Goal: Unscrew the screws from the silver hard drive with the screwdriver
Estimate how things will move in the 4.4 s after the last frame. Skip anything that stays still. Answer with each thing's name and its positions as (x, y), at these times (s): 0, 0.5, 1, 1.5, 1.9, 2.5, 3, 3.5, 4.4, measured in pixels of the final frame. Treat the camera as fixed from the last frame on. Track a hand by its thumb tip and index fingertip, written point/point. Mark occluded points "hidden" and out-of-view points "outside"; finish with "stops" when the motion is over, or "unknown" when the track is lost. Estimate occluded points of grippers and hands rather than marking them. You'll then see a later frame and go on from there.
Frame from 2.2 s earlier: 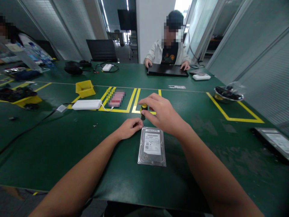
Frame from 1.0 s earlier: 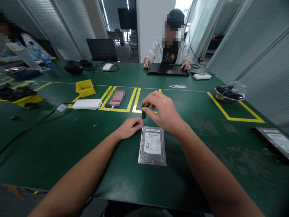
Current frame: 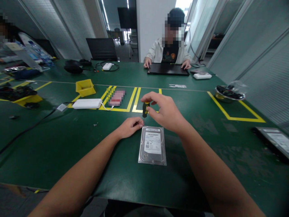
right hand: (150, 109)/(142, 104) (147, 108)/(144, 105) (149, 108)/(140, 106) (145, 108)/(143, 108) (146, 109)/(144, 109) (147, 109)/(146, 109) (146, 109)/(144, 108) (146, 108)/(144, 108) (146, 109)/(141, 106)

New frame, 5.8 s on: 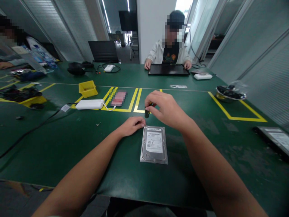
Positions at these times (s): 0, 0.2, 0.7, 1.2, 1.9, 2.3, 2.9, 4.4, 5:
black and yellow screwdriver: (147, 113) (147, 113) (147, 113) (147, 114) (146, 114) (145, 115) (146, 114) (170, 113) (176, 123)
right hand: (150, 107)/(148, 109) (151, 107)/(148, 109) (151, 108)/(147, 108) (147, 109)/(147, 109) (149, 108)/(142, 106) (143, 109)/(144, 106) (145, 107)/(147, 106) (170, 113)/(177, 109) (177, 127)/(179, 125)

